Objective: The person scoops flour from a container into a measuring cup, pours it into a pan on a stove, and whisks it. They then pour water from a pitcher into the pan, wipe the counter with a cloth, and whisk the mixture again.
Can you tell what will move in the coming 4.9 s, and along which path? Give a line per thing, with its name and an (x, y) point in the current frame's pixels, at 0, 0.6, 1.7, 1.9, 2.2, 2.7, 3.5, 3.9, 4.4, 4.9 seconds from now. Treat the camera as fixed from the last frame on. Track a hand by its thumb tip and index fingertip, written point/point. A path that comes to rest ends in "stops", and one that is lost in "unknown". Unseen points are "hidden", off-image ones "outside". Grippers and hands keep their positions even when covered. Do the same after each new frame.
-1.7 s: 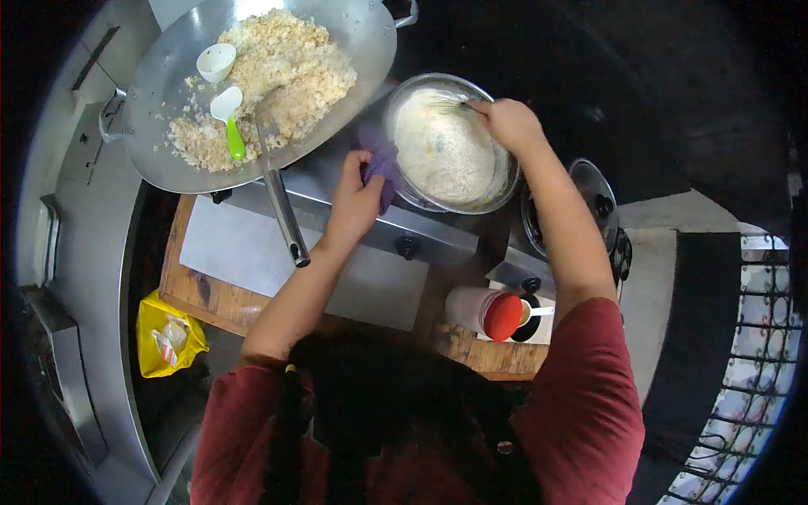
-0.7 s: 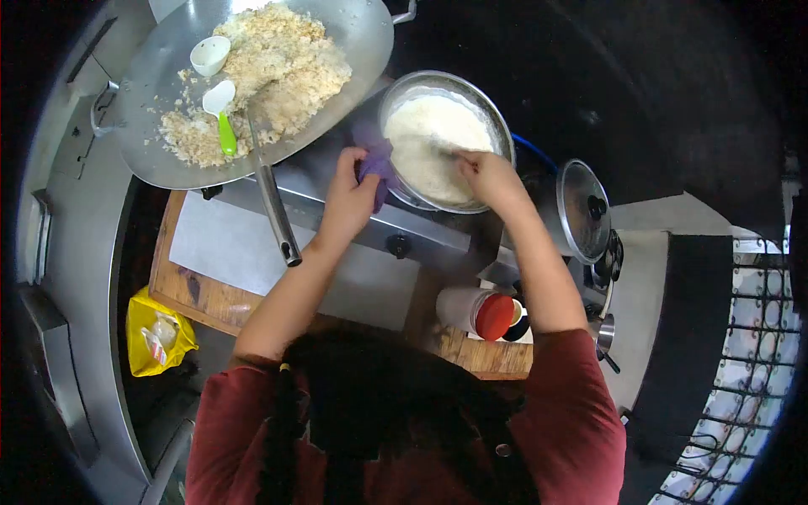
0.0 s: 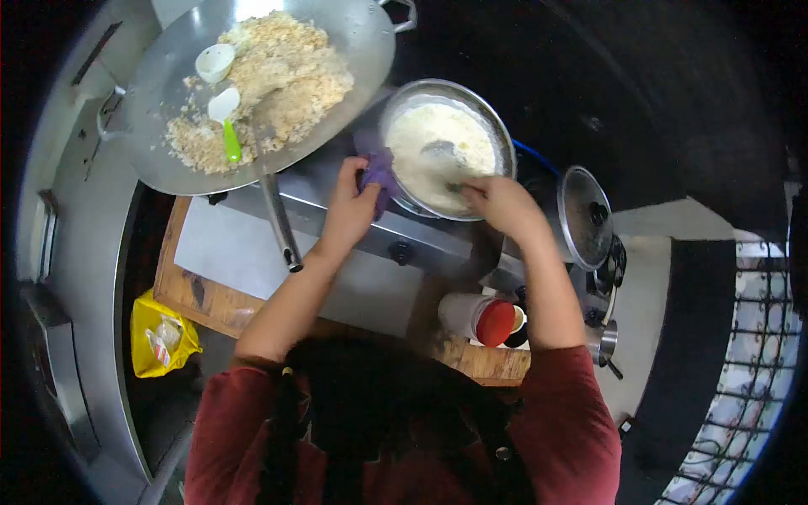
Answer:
metal wire whisk: (456, 188) (474, 123) (487, 200) (483, 155) (503, 173) (484, 174) (453, 198) (496, 175) (483, 150) (479, 163)
purple cloth: (377, 174) (376, 168) (377, 168) (379, 169) (376, 172) (379, 169) (379, 169) (378, 170) (375, 167) (370, 196)
left hand: (375, 179)/(372, 165) (377, 180)/(371, 167) (378, 181)/(371, 167) (380, 180)/(371, 165) (376, 183)/(368, 164) (378, 185)/(369, 167) (376, 188)/(367, 172) (376, 190)/(366, 172) (377, 188)/(370, 172) (360, 206)/(364, 190)
right hand: (474, 189)/(475, 186) (486, 137)/(484, 131) (497, 195)/(498, 191) (493, 166)/(496, 168) (503, 169)/(510, 171) (507, 192)/(495, 174) (478, 198)/(473, 188) (504, 169)/(503, 165) (491, 161)/(489, 158) (486, 190)/(489, 173)

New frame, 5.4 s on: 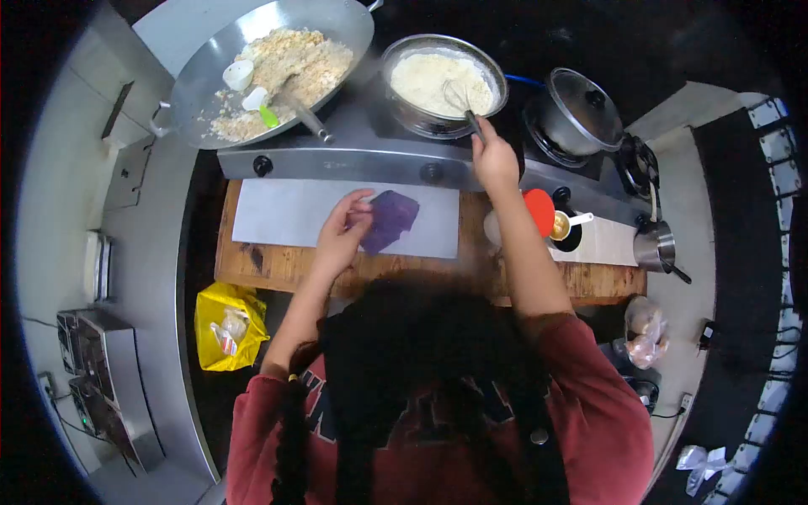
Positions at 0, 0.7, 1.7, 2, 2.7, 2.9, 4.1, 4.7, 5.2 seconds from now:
metal wire whisk: (467, 111) (464, 109) (448, 82) (451, 85) (567, 201) (639, 375) hidden hidden hidden
left hand: (367, 222)/(364, 197) outside (306, 264)/(318, 258) (315, 248)/(325, 241) (469, 308)/(469, 298) (524, 380)/(522, 368) (477, 392)/(466, 384) (440, 335)/(438, 323) (564, 427)/(601, 407)
right hand: (476, 134)/(482, 113) (470, 130)/(476, 116) (456, 76)/(458, 64) (462, 82)/(464, 74) (550, 235)/(568, 219) (609, 399)/(627, 388) (505, 488)/(509, 488) (499, 346)/(500, 335) (553, 459)/(562, 468)

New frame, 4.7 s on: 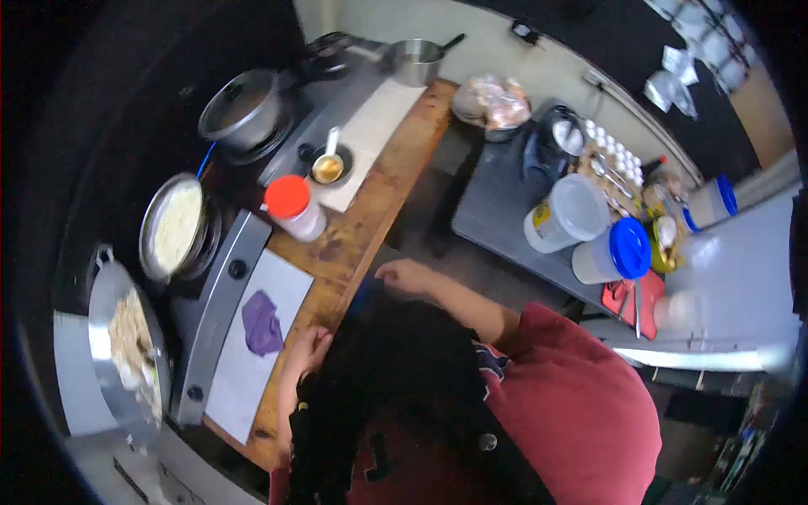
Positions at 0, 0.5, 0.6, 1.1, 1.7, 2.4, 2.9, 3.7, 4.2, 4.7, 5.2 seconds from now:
large clear plastic container: (566, 213) (566, 213) (566, 213) (572, 210) (501, 212) (233, 252) (203, 230) stops
left hand: (333, 337)/(326, 332) (506, 245)/(506, 192) (535, 236)/(532, 186) (571, 230)/(564, 180) (496, 258)/(454, 185) (228, 309)/(172, 272) (183, 271)/(154, 256) (180, 260)/(163, 250) (179, 259)/(164, 249) (173, 260)/(164, 249) (162, 257)/(165, 247)
right hand: (393, 277)/(386, 271) (571, 254)/(591, 246) (572, 247)/(592, 231) (577, 237)/(595, 210) (512, 256)/(524, 201) (242, 291)/(230, 225) (198, 252)/(194, 207) (186, 240)/(183, 204) (184, 240)/(183, 205) (178, 240)/(173, 210) (177, 233)/(173, 204)

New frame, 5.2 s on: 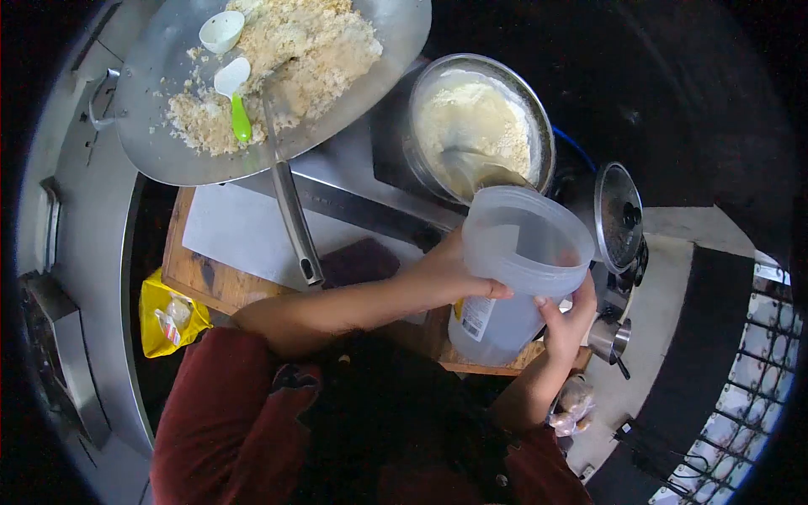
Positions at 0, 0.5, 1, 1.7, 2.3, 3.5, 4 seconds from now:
large clear plastic container: (518, 273) (525, 279) (533, 281) (537, 279) (538, 278) (547, 277) (548, 276)
left hand: (511, 293)/(502, 221) (519, 290)/(506, 228) (524, 280)/(513, 232) (525, 269)/(518, 231) (524, 262)/(514, 226) (521, 254)/(523, 240) (520, 249)/(522, 239)
right hand: (534, 293)/(566, 252) (538, 289)/(572, 252) (548, 281)/(582, 245) (552, 271)/(581, 235) (550, 265)/(583, 230) (554, 254)/(585, 222) (554, 251)/(586, 220)

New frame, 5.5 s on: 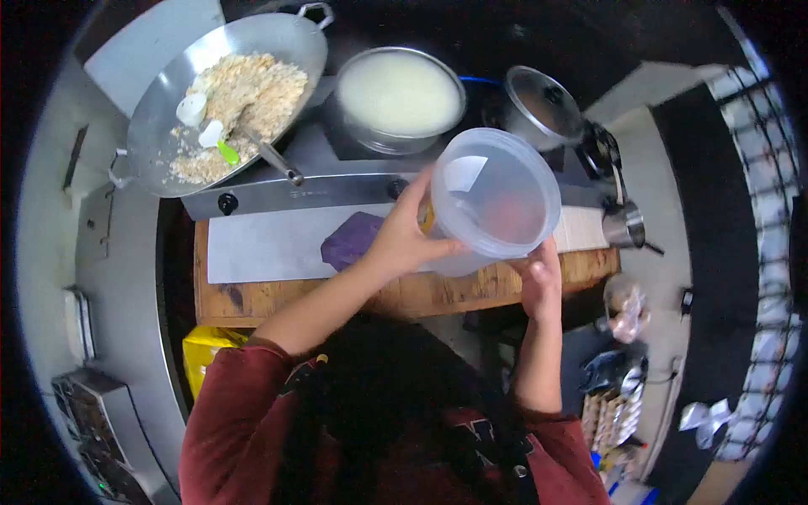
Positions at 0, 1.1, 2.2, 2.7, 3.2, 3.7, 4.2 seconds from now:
metal wire whisk: hidden hidden hidden (569, 188) (462, 77) (428, 69) (440, 67)
purple cloth: hidden hidden (370, 246) (340, 210) (349, 125) (339, 118) (340, 116)
large clear plastic container: (490, 202) (585, 406) (585, 406) (585, 406) hidden hidden hidden
left hand: (468, 248)/(441, 167) (566, 419)/(588, 398) (369, 264)/(375, 242) (338, 217)/(334, 197) (350, 125)/(335, 119) (339, 119)/(331, 115) (339, 116)/(332, 111)
right hand: (527, 257)/(535, 213) (561, 461)/(558, 454) (581, 497)/(581, 498) (597, 219)/(600, 209) (463, 68)/(471, 69) (440, 58)/(444, 63) (439, 54)/(441, 59)

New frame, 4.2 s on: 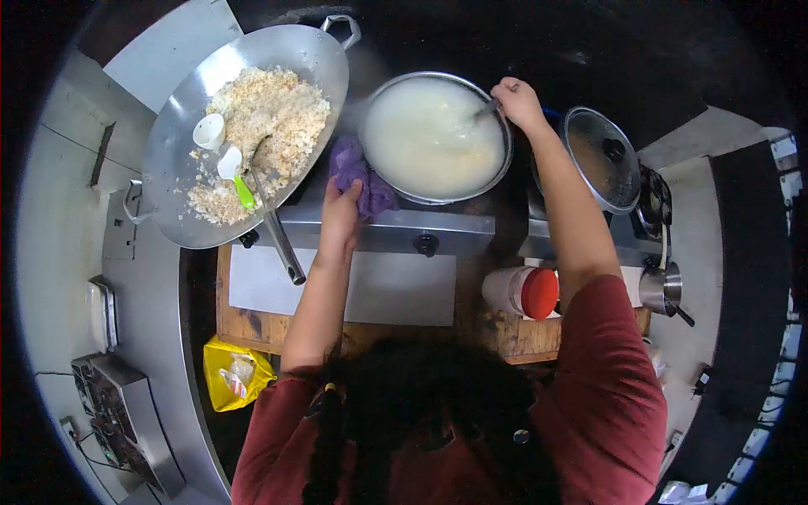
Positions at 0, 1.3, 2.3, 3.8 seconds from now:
metal wire whisk: (486, 109) (457, 107) (480, 123) (484, 119)

